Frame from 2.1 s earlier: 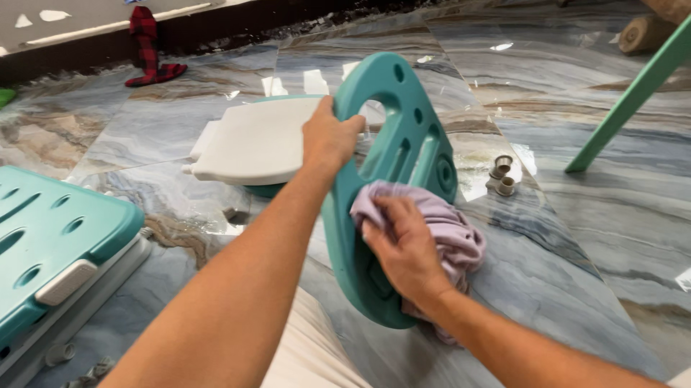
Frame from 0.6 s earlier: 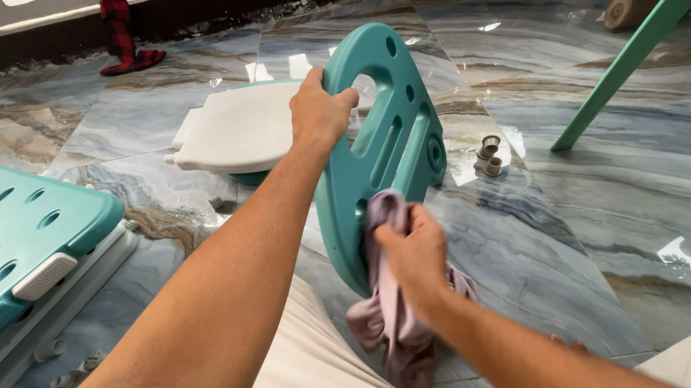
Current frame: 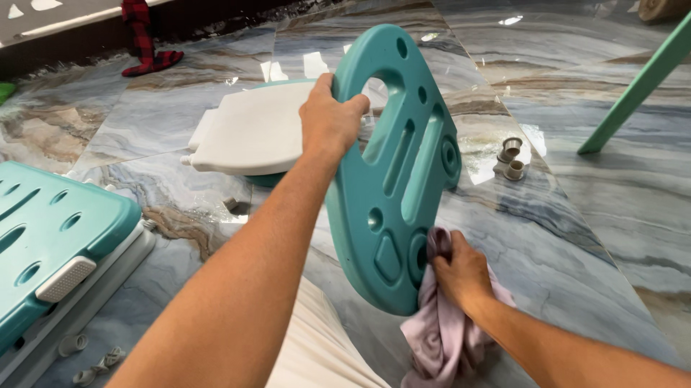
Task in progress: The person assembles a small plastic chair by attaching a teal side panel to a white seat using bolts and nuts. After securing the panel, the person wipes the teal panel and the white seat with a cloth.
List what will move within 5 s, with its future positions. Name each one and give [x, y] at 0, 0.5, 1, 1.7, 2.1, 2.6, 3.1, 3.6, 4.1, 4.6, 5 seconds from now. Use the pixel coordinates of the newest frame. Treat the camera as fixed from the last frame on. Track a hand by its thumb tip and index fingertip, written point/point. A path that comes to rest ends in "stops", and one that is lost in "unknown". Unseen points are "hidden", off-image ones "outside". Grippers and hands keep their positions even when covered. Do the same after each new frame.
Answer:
teal car-shaped side panel: [395, 167] [396, 162] [399, 164] [397, 164] [402, 161] [417, 158] [380, 81] [366, 146] [340, 190] [362, 191] [366, 189]
lilac cloth: [445, 321] [425, 321] [432, 327] [431, 331] [430, 314] [438, 297] [461, 279] [454, 256] [387, 174] [428, 175] [429, 204]
left hand: [364, 103]/[344, 83] [367, 103]/[347, 80] [367, 102]/[349, 83] [372, 103]/[350, 76] [363, 68]/[378, 34] [409, 51]/[451, 48] outside [372, 53]/[332, 47] [354, 61]/[355, 83] [368, 68]/[375, 93] [382, 60]/[371, 87]
right hand: [437, 253]/[445, 241] [414, 253]/[419, 252] [424, 255]/[436, 245] [426, 262]/[433, 249] [433, 243]/[430, 238] [441, 229]/[436, 218] [510, 205]/[513, 195] [480, 185]/[482, 167] [392, 106]/[389, 71] [400, 61]/[393, 36] [407, 114]/[407, 86]

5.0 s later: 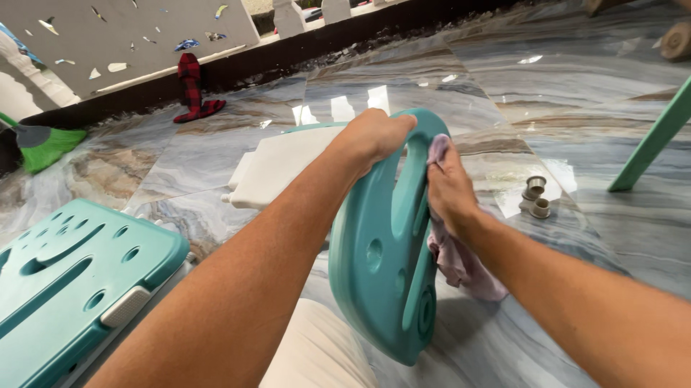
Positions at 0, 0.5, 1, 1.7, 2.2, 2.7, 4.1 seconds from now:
teal car-shaped side panel: [393, 235] [393, 243] [386, 252] [370, 254] [386, 245] [390, 232] [406, 202]
lilac cloth: [456, 250] [473, 242] [461, 247] [460, 244] [445, 280] [445, 246] [454, 322]
left hand: [409, 119]/[398, 141] [406, 128]/[384, 130] [393, 137]/[377, 145] [378, 142]/[368, 158] [412, 134]/[394, 150] [394, 148]/[394, 165] [379, 129]/[379, 147]
right hand: [433, 164]/[432, 137] [449, 160]/[453, 149] [442, 163]/[445, 153] [379, 232]/[369, 220] [405, 157]/[394, 157] [426, 138]/[423, 134] [416, 260]/[421, 241]

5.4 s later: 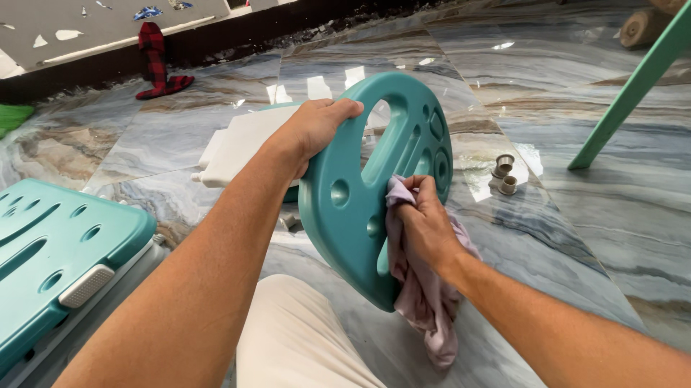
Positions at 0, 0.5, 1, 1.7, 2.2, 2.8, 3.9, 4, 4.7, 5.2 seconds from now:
teal car-shaped side panel: [376, 189] [382, 193] [369, 213] [366, 225] [376, 225] [374, 216] stops
lilac cloth: [426, 286] [454, 224] [449, 250] [448, 227] [461, 231] [455, 233] [461, 237] [459, 235] [462, 235] [459, 251]
left hand: [357, 107]/[353, 125] [362, 111]/[360, 121] [351, 136]/[336, 129] [352, 153]/[340, 133] [363, 154]/[352, 135] [362, 143]/[350, 119] [354, 153]/[350, 125] [354, 154]/[349, 125] [360, 152]/[353, 126] [361, 155]/[353, 125]
right hand: [404, 203]/[406, 184] [432, 159]/[425, 141] [392, 213]/[390, 196] [443, 148]/[454, 141] [433, 159]/[440, 126] [459, 164]/[459, 154] [450, 161]/[458, 152] [448, 157]/[452, 147] [458, 161]/[459, 147] [469, 191]/[472, 179]

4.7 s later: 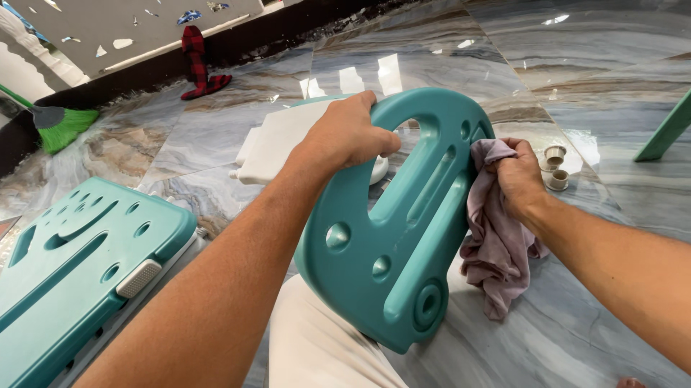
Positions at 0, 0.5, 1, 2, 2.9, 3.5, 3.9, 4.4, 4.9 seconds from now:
teal car-shaped side panel: [397, 219] [397, 218] [399, 220] [401, 222] [398, 220] [397, 222] [391, 231] [390, 167] [410, 164]
lilac cloth: [497, 235] [493, 251] [500, 253] [498, 259] [503, 266] [501, 268] [494, 269] [491, 264] [503, 252]
left hand: [385, 153]/[378, 126] [386, 156]/[378, 124] [388, 157]/[379, 125] [388, 159]/[380, 126] [379, 155]/[371, 126] [381, 157]/[369, 127] [360, 203]/[340, 169] [356, 142]/[333, 136] [386, 130]/[359, 123]
right hand: [492, 156]/[494, 141] [505, 187]/[508, 174] [498, 188]/[507, 166] [494, 191]/[501, 174] [494, 213]/[494, 192] [489, 218]/[489, 193] [485, 228]/[482, 197] [470, 212]/[472, 190] [453, 239]/[448, 216]

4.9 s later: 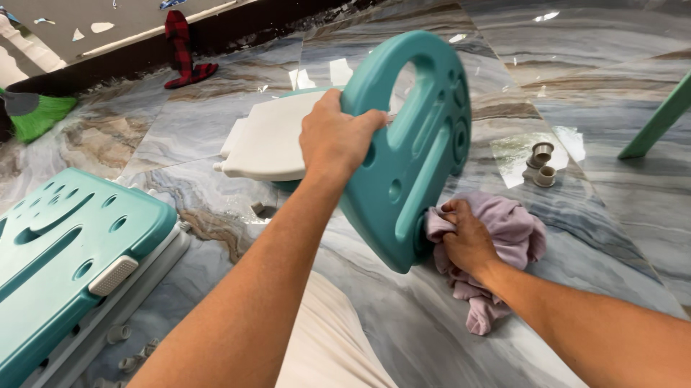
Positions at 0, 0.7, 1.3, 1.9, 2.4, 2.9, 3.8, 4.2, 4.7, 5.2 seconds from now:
teal car-shaped side panel: [408, 153] [417, 150] [418, 153] [419, 149] [418, 151] [386, 129] [460, 89] [467, 101] [458, 91] [457, 94]
lilac cloth: [499, 246] [482, 262] [490, 250] [494, 249] [500, 256] [479, 264] stops
left hand: [384, 117]/[356, 109] [398, 119]/[372, 102] [395, 122]/[366, 107] [397, 120]/[364, 102] [395, 126]/[366, 107] [347, 104]/[325, 88] [393, 104]/[393, 111] [410, 131]/[411, 135] [412, 128]/[404, 131] [400, 143]/[400, 149]
right hand: [449, 232]/[444, 209] [448, 228]/[445, 206] [438, 250]/[438, 226] [435, 242]/[439, 224] [446, 260]/[449, 252] [482, 188]/[480, 182] [533, 103]/[536, 110] [526, 97]/[531, 103] [502, 105]/[510, 114] [483, 129]/[497, 140]

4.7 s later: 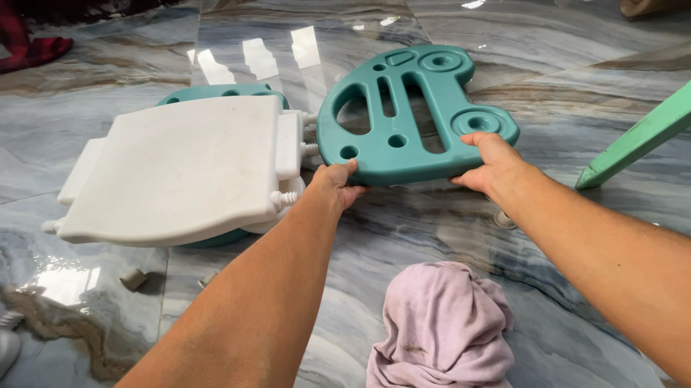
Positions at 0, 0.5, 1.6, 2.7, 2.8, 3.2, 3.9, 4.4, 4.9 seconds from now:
teal car-shaped side panel: [410, 116] [409, 120] [447, 173] stops
lilac cloth: [445, 329] [445, 329] [448, 329] [418, 357] [397, 367] [403, 368] [451, 352] [404, 276] [429, 243]
white plastic seat: [178, 168] [178, 168] [163, 159] [315, 209] [320, 199] [322, 211] [335, 211] [354, 273] [407, 339]
left hand: [352, 162]/[343, 162] [337, 179]/[337, 183] [166, 241]/[143, 231] [278, 301]/[233, 268] [283, 300]/[236, 275] [297, 300]/[240, 288] [304, 335]/[251, 314] outside/[254, 342] outside/[310, 365]
right hand: [465, 138]/[470, 145] [441, 166]/[454, 175] [455, 315]/[463, 279] outside/[376, 365] outside/[363, 382] outside/[389, 350] [350, 374]/[354, 313] [294, 347]/[287, 276] [276, 248]/[263, 210]

